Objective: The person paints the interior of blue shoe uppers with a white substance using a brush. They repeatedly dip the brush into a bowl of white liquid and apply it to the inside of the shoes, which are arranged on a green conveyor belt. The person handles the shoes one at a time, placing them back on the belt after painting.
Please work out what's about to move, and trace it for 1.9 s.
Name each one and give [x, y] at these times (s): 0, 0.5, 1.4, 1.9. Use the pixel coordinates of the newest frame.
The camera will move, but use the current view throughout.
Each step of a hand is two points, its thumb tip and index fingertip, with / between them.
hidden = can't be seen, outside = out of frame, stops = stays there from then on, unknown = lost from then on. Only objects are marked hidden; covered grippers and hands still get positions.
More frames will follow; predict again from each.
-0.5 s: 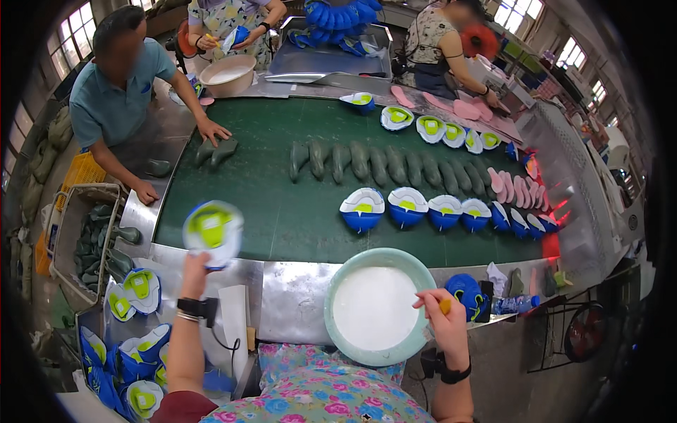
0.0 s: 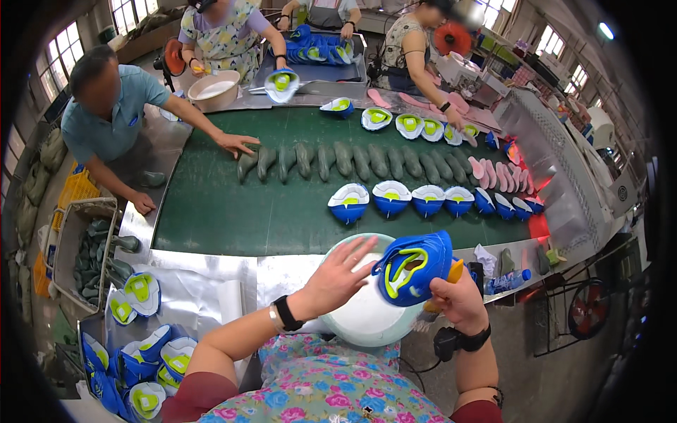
blue shoe upper with white and lime lining: [414, 269] [339, 327] [334, 313] [337, 290]
yellow-handled brush: [446, 286] [400, 301] [383, 291] [396, 305]
left hand: [361, 280]/[375, 263] [330, 340]/[332, 294] [320, 313]/[321, 290] [322, 298]/[323, 274]
right hand: [430, 282]/[427, 272] [389, 306]/[386, 302] [385, 299]/[387, 289] [392, 304]/[392, 307]

